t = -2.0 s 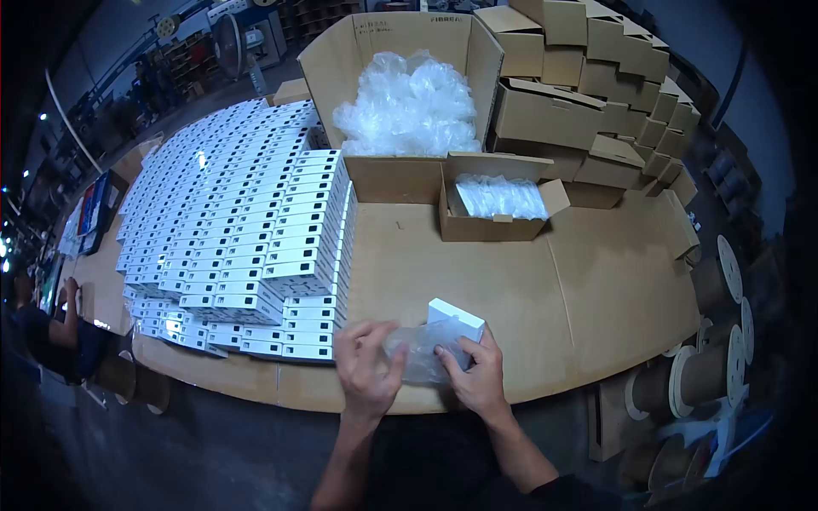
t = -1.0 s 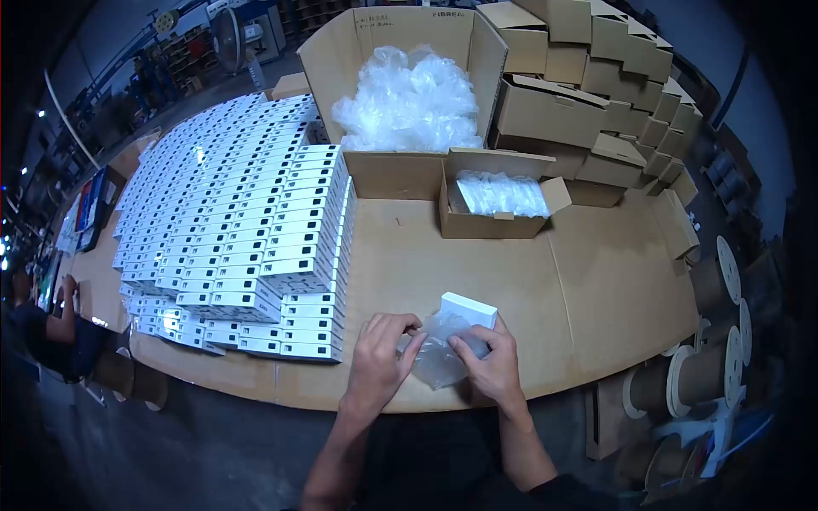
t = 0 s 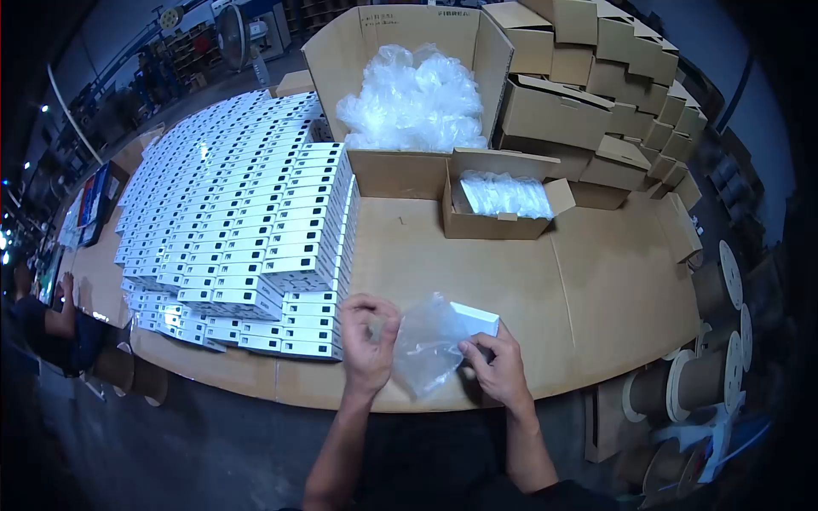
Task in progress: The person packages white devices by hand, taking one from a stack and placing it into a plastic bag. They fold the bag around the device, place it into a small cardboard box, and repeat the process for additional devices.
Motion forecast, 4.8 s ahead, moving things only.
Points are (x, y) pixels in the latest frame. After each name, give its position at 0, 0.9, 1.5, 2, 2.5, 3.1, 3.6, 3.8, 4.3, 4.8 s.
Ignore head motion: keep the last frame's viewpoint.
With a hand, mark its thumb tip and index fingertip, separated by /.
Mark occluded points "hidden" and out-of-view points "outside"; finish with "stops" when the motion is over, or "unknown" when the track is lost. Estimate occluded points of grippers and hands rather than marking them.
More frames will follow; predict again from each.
white square device: (470, 330) (449, 304) (438, 327) (423, 330) (425, 334) (426, 335) (432, 339) (438, 337) (442, 329) (480, 185)
clear plastic bag: (428, 345) (434, 352) (436, 357) (420, 340) (422, 334) (424, 333) (427, 337) (430, 338) (435, 330) (480, 183)
left hand: (401, 314)/(377, 297) (435, 366)/(418, 336) (411, 349)/(419, 334) (383, 335)/(402, 319) (403, 337)/(400, 308) (388, 323)/(402, 324) (386, 326)/(393, 315) (409, 338)/(401, 302) (428, 337)/(433, 319) (447, 243)/(453, 208)
right hand: (462, 346)/(466, 345) (464, 316)/(495, 291) (451, 310)/(457, 301) (460, 324)/(458, 320) (440, 338)/(447, 309) (442, 350)/(440, 334) (443, 347)/(442, 328) (449, 349)/(448, 328) (464, 337)/(458, 329) (489, 192)/(499, 186)

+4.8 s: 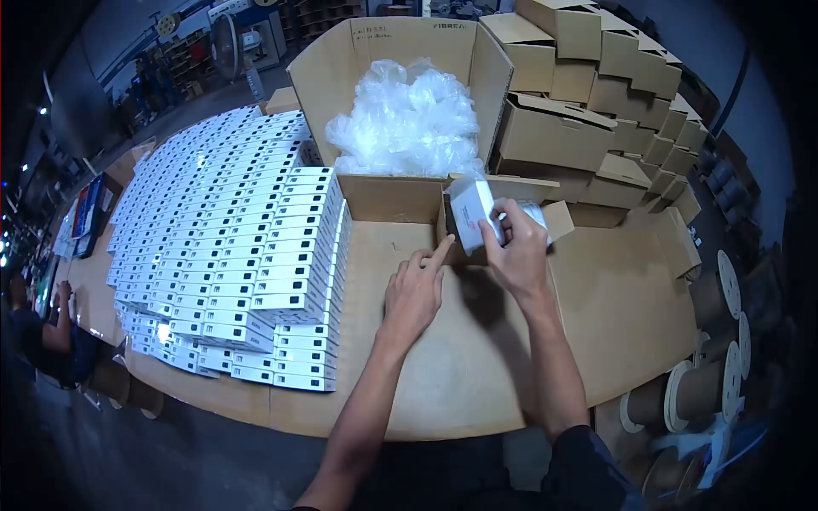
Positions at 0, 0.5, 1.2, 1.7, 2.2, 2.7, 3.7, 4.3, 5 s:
white square device: (476, 216) (458, 211) (450, 222) stops
clear plastic bag: (476, 213) (458, 209) (452, 220) stops
white square device: (285, 308) (285, 308) (285, 308) (285, 308) (287, 304) (372, 282) (468, 80) (449, 54) (445, 64)
clear plastic bag: hidden hidden hidden hidden hidden hidden (412, 79) (418, 57) (405, 47)
left hand: (440, 274)/(447, 238) (428, 271)/(434, 236) (429, 308)/(433, 266) (297, 345)/(286, 310) (290, 351)/(292, 321) (368, 343)/(383, 325) (418, 83)/(410, 82) (405, 53)/(406, 51) (383, 33)/(381, 36)
right hand: (485, 224)/(496, 217) (454, 216)/(463, 211) (465, 262)/(462, 221) (341, 325)/(303, 287) (346, 326)/(305, 281) (388, 289)/(364, 257) (459, 88)/(449, 70) (419, 59)/(434, 48) (421, 55)/(431, 67)

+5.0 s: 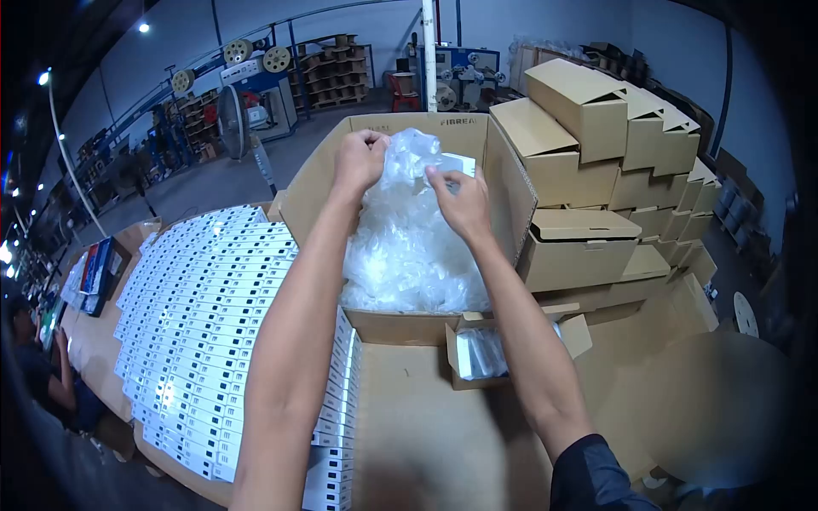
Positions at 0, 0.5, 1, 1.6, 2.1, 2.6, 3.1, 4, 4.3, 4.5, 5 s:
white square device: (455, 172) (466, 176) (450, 173) (482, 486) (479, 499) outside (495, 495) (504, 508) (496, 509) (488, 506) outside
clear plastic bag: (410, 160) (404, 143) (387, 214) (440, 509) outside outside outside outside stops
left hand: (386, 141)/(383, 143) (375, 133)/(377, 136) (355, 135)/(369, 153) (407, 501)/(420, 502) outside outside outside/(395, 484) outside/(412, 510) stops
right hand: (429, 172)/(441, 182) (434, 193)/(453, 176) (437, 204)/(441, 192) (473, 509)/(465, 504) outside outside outside outside/(546, 498) outside/(531, 504) outside outside

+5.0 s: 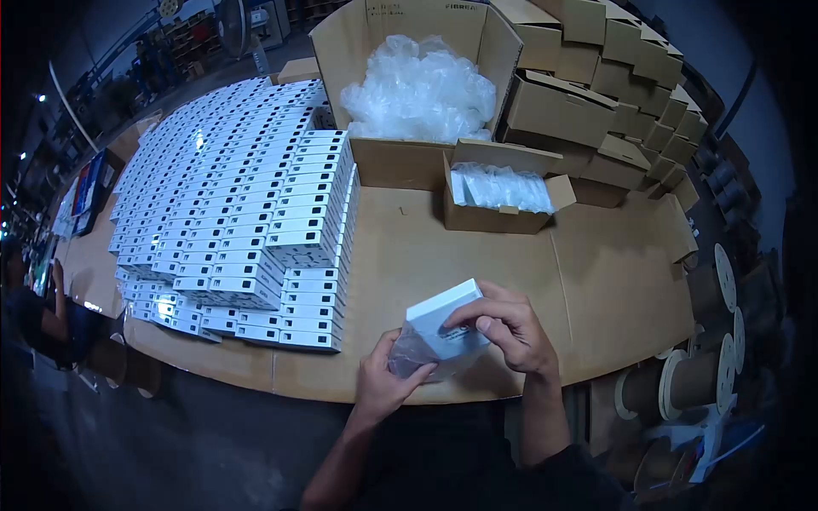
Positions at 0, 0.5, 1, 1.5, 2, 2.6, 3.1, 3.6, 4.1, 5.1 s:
white square device: (449, 319) (427, 324) (428, 311) (439, 319) (437, 324) (438, 331) (456, 331) (497, 202) (478, 170) (467, 191)
clear plastic bag: (429, 354) (430, 352) (428, 329) (433, 316) (435, 318) (432, 329) (448, 331) (493, 199) (478, 166) (468, 188)
left hand: (432, 364)/(412, 336) (396, 338)/(410, 325) (388, 322)/(407, 312) (393, 314)/(399, 288) (402, 315)/(416, 315) (388, 312)/(400, 312) (438, 344)/(444, 324) (449, 225)/(426, 179) (451, 196)/(449, 185) (455, 198)/(452, 192)
right hand: (477, 331)/(455, 324) (463, 320)/(440, 294) (465, 313)/(464, 310) (449, 328)/(454, 299) (471, 310)/(463, 308) (451, 339)/(451, 319) (475, 338)/(472, 315) (515, 220)/(524, 216) (481, 189)/(486, 173) (560, 219)/(563, 225)

